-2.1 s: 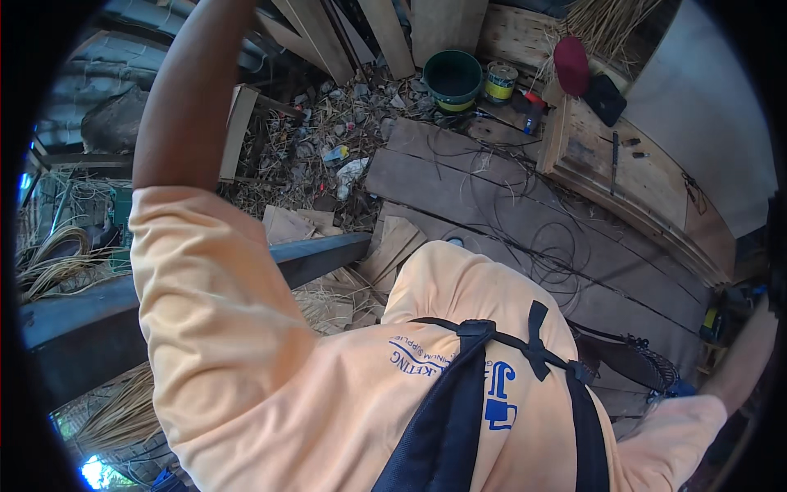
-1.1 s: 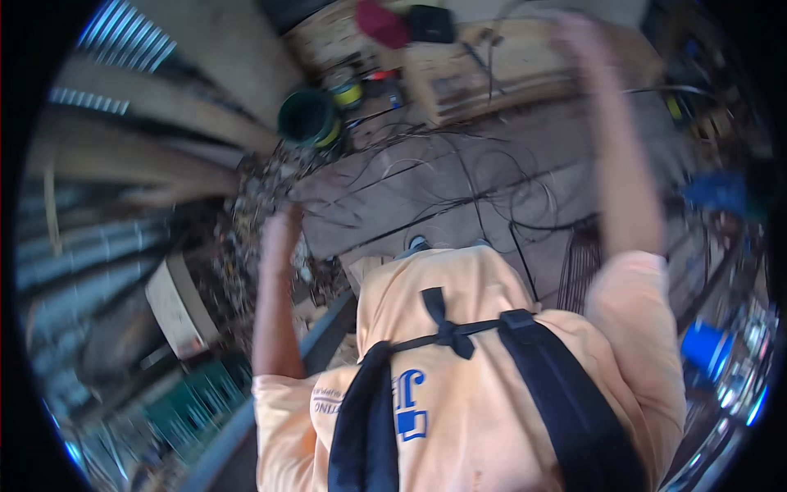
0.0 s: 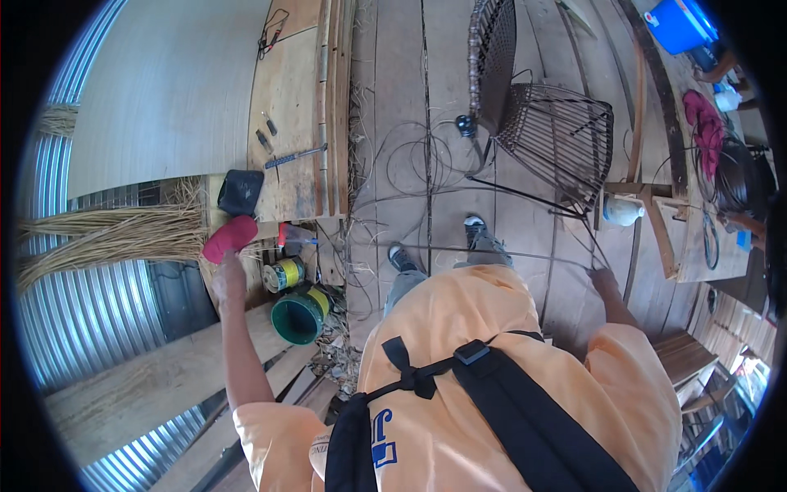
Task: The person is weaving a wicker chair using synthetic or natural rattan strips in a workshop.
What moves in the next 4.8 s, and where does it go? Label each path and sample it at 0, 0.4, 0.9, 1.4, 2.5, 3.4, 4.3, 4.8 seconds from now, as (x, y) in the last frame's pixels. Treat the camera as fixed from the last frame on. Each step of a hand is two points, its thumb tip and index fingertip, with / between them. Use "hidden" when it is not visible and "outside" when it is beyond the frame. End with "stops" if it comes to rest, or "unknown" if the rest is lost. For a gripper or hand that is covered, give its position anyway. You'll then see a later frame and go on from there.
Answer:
woven wicker chair with black metal frame: (523, 117) (523, 117) (523, 117) (523, 117) (523, 117) (531, 115) (553, 106) (551, 108)
long brown rattan strip: (492, 252) (391, 232) (392, 210) (370, 122) (451, 85) (405, 91) (408, 127) (404, 133)
left hand: (234, 255)/(233, 255) (367, 246)/(371, 242) (358, 196)/(365, 193) (348, 115)/(355, 117) (303, 10)/(302, 20) (452, 4)/outside (497, 85)/(522, 74) (469, 77)/(503, 81)
right hand: (589, 275)/(596, 280) (528, 360)/(537, 360) (412, 234)/(416, 231) (381, 131)/(391, 120) (349, 81)/(345, 88) (398, 96)/(399, 102) (394, 128)/(395, 134) (389, 134)/(390, 141)

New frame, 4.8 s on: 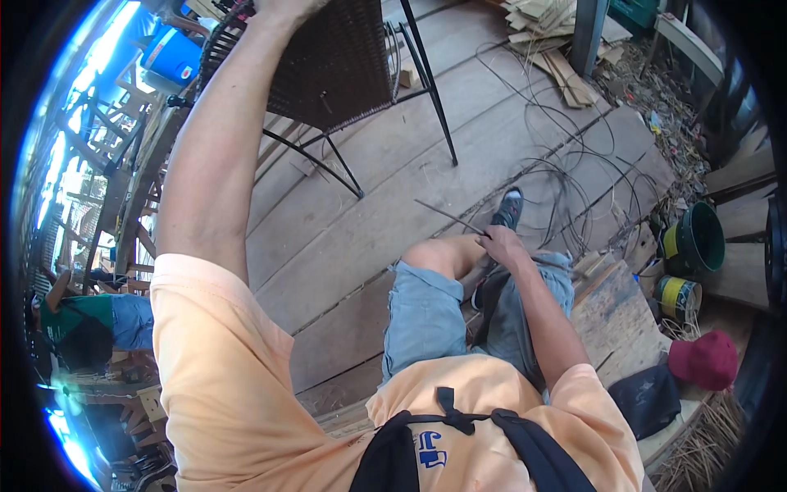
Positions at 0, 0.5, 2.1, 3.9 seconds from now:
woven wicker chair with black metal frame: (330, 74) (351, 111) (313, 199) (320, 197)
long brown rattan strip: (465, 224) (506, 192) (433, 261) (448, 219)
left hand: outside (341, 91)/(311, 81) (152, 282)/(150, 268) (106, 176)/(102, 159)
right hand: (479, 239)/(485, 238) (524, 173)/(513, 179) (391, 226)/(391, 235) (459, 225)/(456, 223)

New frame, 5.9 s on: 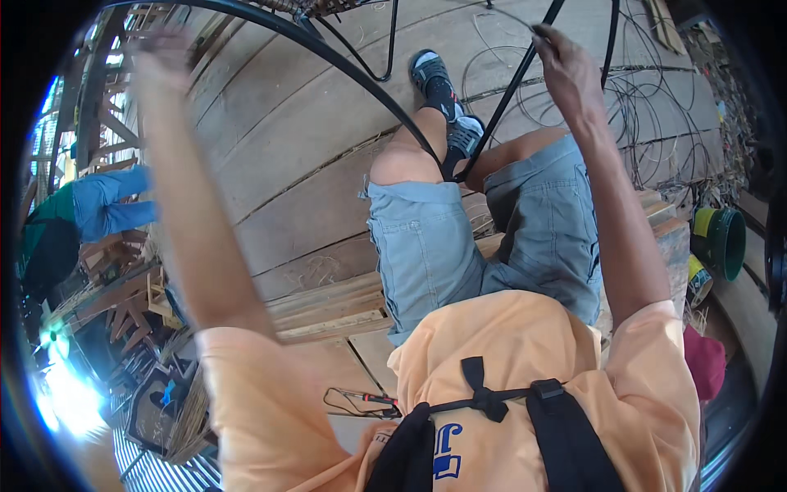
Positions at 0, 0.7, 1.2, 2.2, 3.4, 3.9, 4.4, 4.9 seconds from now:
woven wicker chair with black metal frame: (332, 15) (306, 7) (286, 29) (308, 44) outside stops
long brown rattan strip: (516, 21) (541, 79) (544, 77) (547, 55) (478, 29) (410, 120) (404, 111) (400, 117)
left hand: (142, 42)/(162, 27) (306, 22)/(315, 4) (304, 16)/outside (308, 48)/(340, 40) (333, 36)/(396, 40) (318, 66)/(332, 70) (308, 62)/(340, 60) (314, 56)/(350, 57)
right hand: (538, 34)/(539, 26) (547, 86)/(547, 85) (545, 83)/(547, 84) (553, 74)/(555, 82) (523, 78)/(521, 71) (437, 135)/(429, 123) (687, 229)/(684, 218) (601, 336)/(600, 346)

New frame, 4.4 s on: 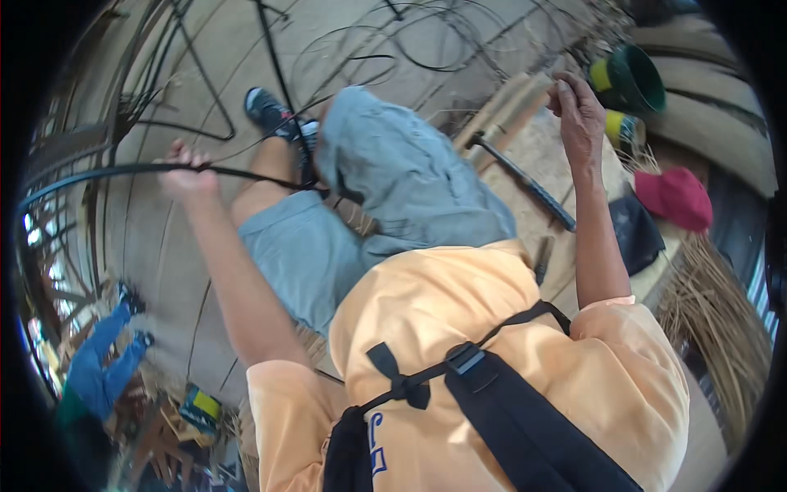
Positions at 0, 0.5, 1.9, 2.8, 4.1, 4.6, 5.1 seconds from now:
long brown rattan strip: (246, 149) (248, 155) (232, 122) (180, 138) (218, 118) (164, 125) (160, 127)
small black-handled knife: hidden (556, 237) (526, 140) (161, 122) (207, 85) (161, 121) (155, 120)
left hand: (160, 157)/(178, 143) (162, 150)/(185, 136) (144, 125)/(145, 113) (138, 125)/(148, 119) (139, 121)/(142, 115) (143, 121)/(146, 115) (147, 119)/(147, 116)
right hand: (560, 85)/(553, 77) (553, 239)/(560, 249) (515, 151)/(512, 146) (170, 132)/(169, 117) (199, 97)/(204, 92) (167, 122)/(161, 112) (171, 126)/(169, 119)

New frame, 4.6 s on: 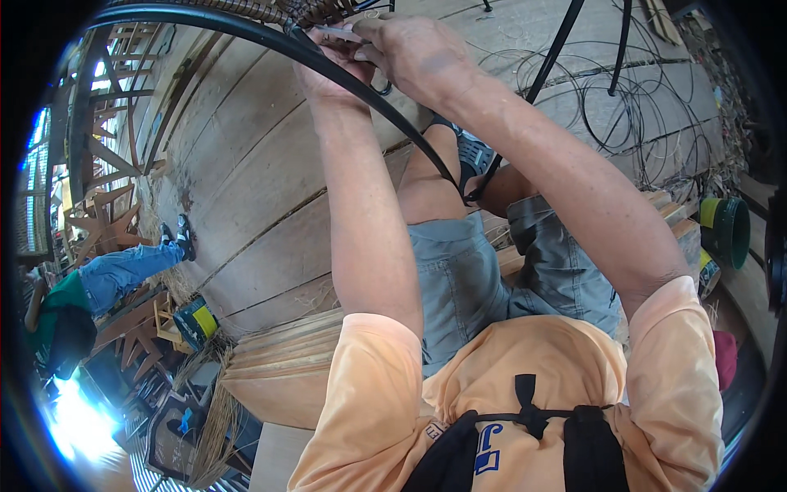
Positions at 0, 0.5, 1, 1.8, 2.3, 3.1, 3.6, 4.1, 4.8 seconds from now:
woven wicker chair with black metal frame: (301, 12) (301, 12) (301, 12) (301, 12) (301, 12) (301, 12) (301, 12) (301, 12) outside
long brown rattan strip: (344, 47) (334, 47) (334, 47) (339, 48) (328, 48) (324, 45) (402, 97) (434, 135) (461, 111)
small black-handled knife: (357, 41) (347, 35) (339, 36) (352, 36) (345, 38) (337, 38) (331, 31) (343, 7) outside
left hand: (317, 26)/(326, 22) (321, 27)/(324, 24) (306, 33)/(325, 20) (313, 28)/(328, 33) (315, 26)/(328, 26) (314, 27)/(319, 21) (322, 30)/(317, 29) (350, 93)/(371, 82) (381, 69)/(413, 69)
right hand: (367, 48)/(360, 31) (369, 56)/(364, 45) (351, 40)/(366, 45) (346, 36)/(359, 63) (337, 33)/(355, 65) (342, 34)/(348, 62) (335, 32)/(347, 54) (351, 23)/(359, 23) (372, 12)/(385, 11)

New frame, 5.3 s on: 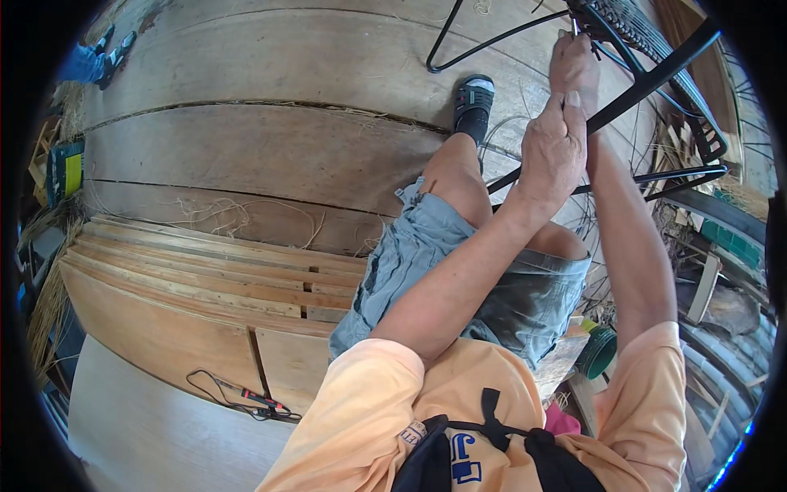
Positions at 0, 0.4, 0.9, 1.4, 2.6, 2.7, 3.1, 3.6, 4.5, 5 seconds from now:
woven wicker chair with black metal frame: (633, 43) (630, 34) outside (599, 9) (605, 10) stops
long brown rattan strip: (510, 154) (508, 121) (509, 128) (502, 127) (512, 143) (507, 140) (534, 165) (610, 153) (571, 83) (604, 49)
small black-handled knife: (574, 31) (557, 47) (531, 25) (556, 82) (607, 287) (596, 303) hidden hidden hidden hidden
left hand: (573, 96)/(573, 118) (579, 104)/(575, 128) (578, 121)/(575, 130) (578, 103)/(580, 128) (506, 24)/(520, 35) (497, 30)/(512, 41) (549, 108)/(543, 122) (553, 36)/(553, 56) (580, 162)/(586, 149) (627, 70)/(617, 58)
right hand: (547, 36)/(557, 42) (553, 25)/(545, 37) (547, 4)/(529, 15) (567, 90)/(550, 84) (626, 256)/(615, 264) (618, 272)/(605, 280) (565, 331)/(567, 322) (610, 165)/(619, 150) (561, 103)/(556, 89) (573, 55)/(573, 45)

